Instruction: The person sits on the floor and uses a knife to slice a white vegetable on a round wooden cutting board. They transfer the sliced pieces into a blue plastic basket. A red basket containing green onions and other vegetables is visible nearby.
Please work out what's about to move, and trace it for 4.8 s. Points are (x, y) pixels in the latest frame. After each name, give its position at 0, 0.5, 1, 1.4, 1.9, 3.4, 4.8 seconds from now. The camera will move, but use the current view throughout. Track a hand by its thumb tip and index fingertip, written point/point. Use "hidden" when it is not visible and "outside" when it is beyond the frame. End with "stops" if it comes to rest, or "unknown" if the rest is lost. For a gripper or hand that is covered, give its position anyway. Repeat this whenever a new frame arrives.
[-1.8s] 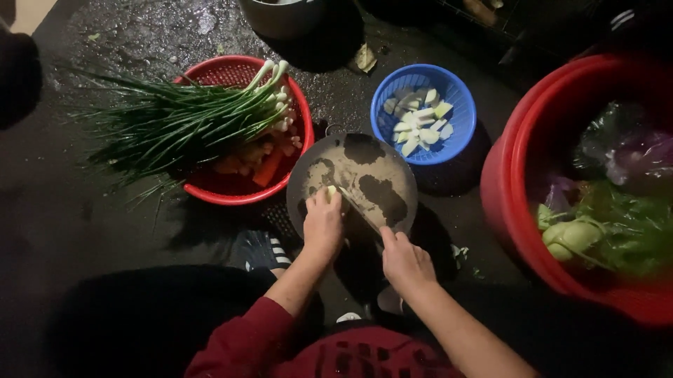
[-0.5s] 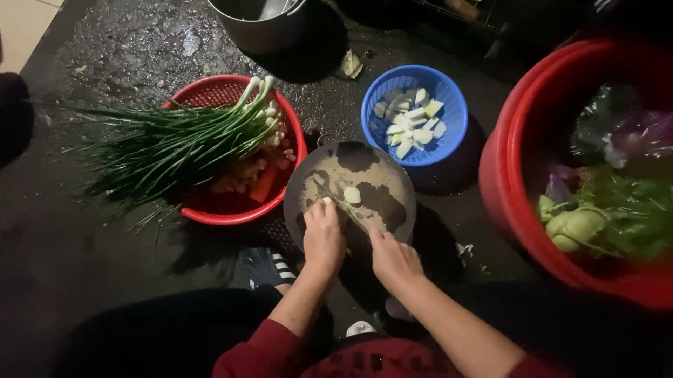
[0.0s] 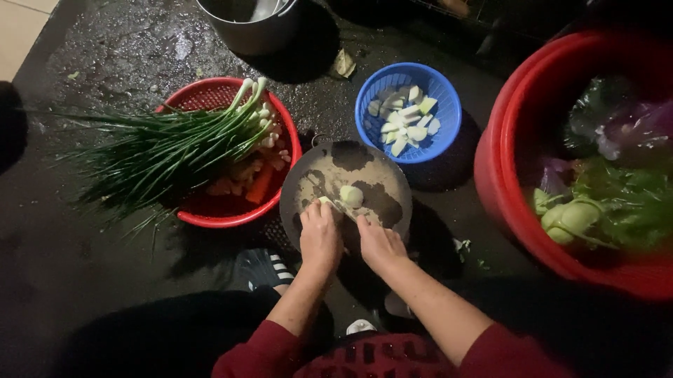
large kitchen knife: (346, 211) (346, 211) (347, 217) (346, 215) (343, 212) (341, 217) (335, 220)
left hand: (333, 228)/(328, 207) (329, 222)/(328, 210) (329, 223)/(328, 215) (326, 222)/(327, 216) (325, 225)/(324, 213) (323, 223)/(323, 219) (319, 231)/(320, 224)
right hand: (360, 221)/(362, 230) (355, 212)/(365, 231) (372, 240)/(371, 244) (367, 231)/(369, 241) (353, 218)/(374, 232) (354, 219)/(374, 234) (354, 229)/(374, 239)

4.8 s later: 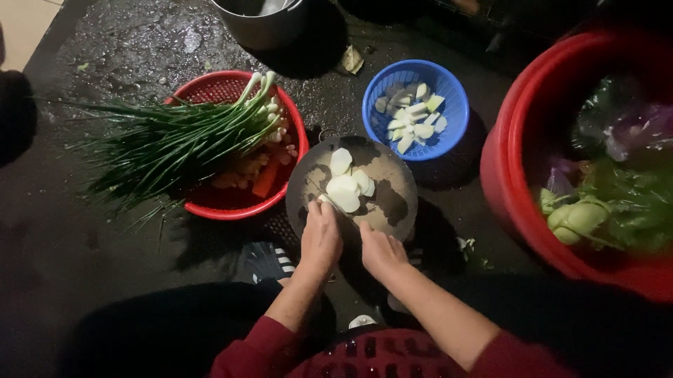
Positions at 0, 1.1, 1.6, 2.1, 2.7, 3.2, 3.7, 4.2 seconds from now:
large kitchen knife: (344, 213) hidden hidden hidden (350, 227) (336, 215) (336, 213) (353, 188)
peeled white vegetable: (323, 202) (320, 206) (319, 205) (318, 205) (322, 210) (317, 211) (333, 211) (339, 220)
left hand: (328, 223)/(329, 217) (325, 228)/(323, 212) (326, 227)/(319, 206) (324, 229)/(320, 207) (327, 229)/(322, 212) (338, 224)/(320, 212) (346, 247)/(323, 227) (337, 229)/(340, 189)

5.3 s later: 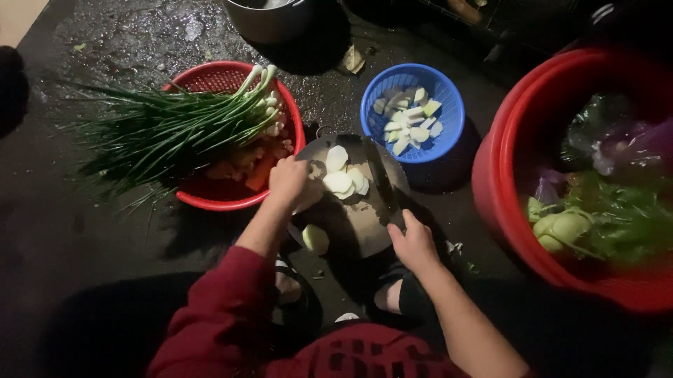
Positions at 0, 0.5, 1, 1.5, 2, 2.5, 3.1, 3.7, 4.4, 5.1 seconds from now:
large kitchen knife: (383, 187) (385, 182) (386, 183) (392, 185) (392, 186) (392, 188) (387, 193) (376, 203) (382, 200) (361, 200)
stack of white vegetable slices: (336, 159) (345, 156) (340, 167) hidden hidden hidden (340, 163) (319, 145) (322, 161) (322, 161)
left hand: (306, 173)/(304, 173) (344, 158)/(340, 148) (338, 199)/(340, 177) (359, 187)/(364, 173) (349, 194)/(360, 166) (353, 190)/(351, 176) (338, 174)/(327, 163) (324, 160)/(314, 145) (343, 183)/(345, 182) (353, 199)/(344, 186)
right hand: (390, 226)/(403, 212) (394, 225)/(400, 219) (396, 224)/(399, 221) (400, 223)/(405, 230) (398, 225)/(403, 227) (399, 226)/(404, 225) (396, 227)/(398, 230) (385, 242)/(394, 230) (391, 236)/(394, 238) (385, 241)/(391, 233)

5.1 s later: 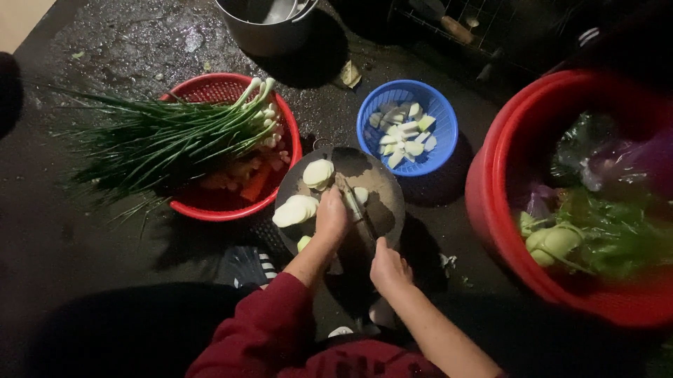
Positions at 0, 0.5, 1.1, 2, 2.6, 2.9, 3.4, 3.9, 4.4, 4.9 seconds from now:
large kitchen knife: (356, 213) (392, 220) (394, 201) (405, 168) (377, 205) (380, 205) (365, 203) (374, 217) (394, 218) (396, 205)
stack of white vegetable slices: (318, 173) (318, 173) (318, 173) (331, 177) (350, 192) (349, 192) (351, 189) (352, 188) (357, 188) (378, 164)
small bunch of white vegetable pieces: (356, 198) (358, 204) (383, 157) (393, 143) (393, 143) hidden hidden hidden hidden hidden
left hand: (348, 212)/(339, 199) (352, 205)/(341, 196) (382, 186)/(371, 164) (331, 193)/(320, 177) (341, 201)/(336, 185) (337, 204)/(334, 192) (335, 199)/(334, 196) (335, 193)/(334, 189) (350, 201)/(349, 179) (382, 175)/(371, 154)
right hand: (379, 255)/(385, 246) (395, 260)/(393, 258) (398, 241)/(396, 240) (414, 204)/(420, 194) (388, 232)/(390, 218) (395, 228)/(396, 215) (387, 230)/(393, 230) (407, 250)/(407, 238) (401, 252)/(398, 252) (399, 237)/(399, 230)

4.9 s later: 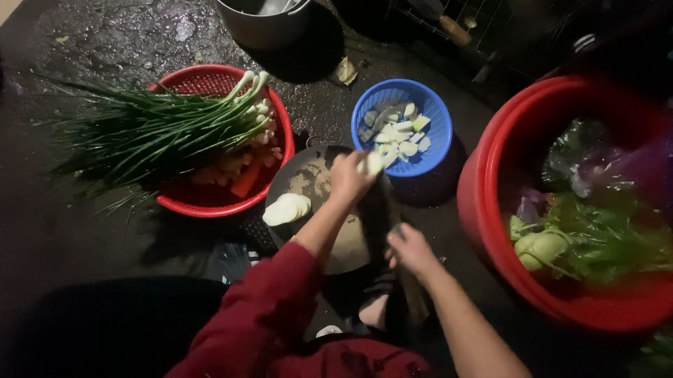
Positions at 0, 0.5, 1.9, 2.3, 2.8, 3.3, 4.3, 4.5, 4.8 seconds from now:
large kitchen knife: (387, 205) (417, 162) (347, 214) (364, 210) (360, 207) (355, 207) (379, 212) (373, 220) (361, 230)
peeled white vegetable: (287, 209) (287, 209) (307, 203) (330, 203) (335, 191) (337, 192) (342, 191) (345, 191) (340, 192)
stack of white vegetable slices: (370, 164) (396, 149) stops
left hand: (375, 175)/(364, 154) (288, 194)/(276, 181) (312, 210)/(293, 196) (335, 210)/(320, 200) (332, 208)/(325, 193) (332, 204)/(327, 191) (333, 209)/(339, 170) (337, 207)/(346, 176) (344, 205)/(342, 178)
right hand: (389, 237)/(389, 230) (420, 195)/(420, 200) (366, 253)/(368, 237) (376, 246)/(381, 232) (375, 236)/(378, 233) (370, 230)/(379, 239) (380, 244)/(377, 252) (372, 251)/(372, 263) (358, 259)/(362, 267)

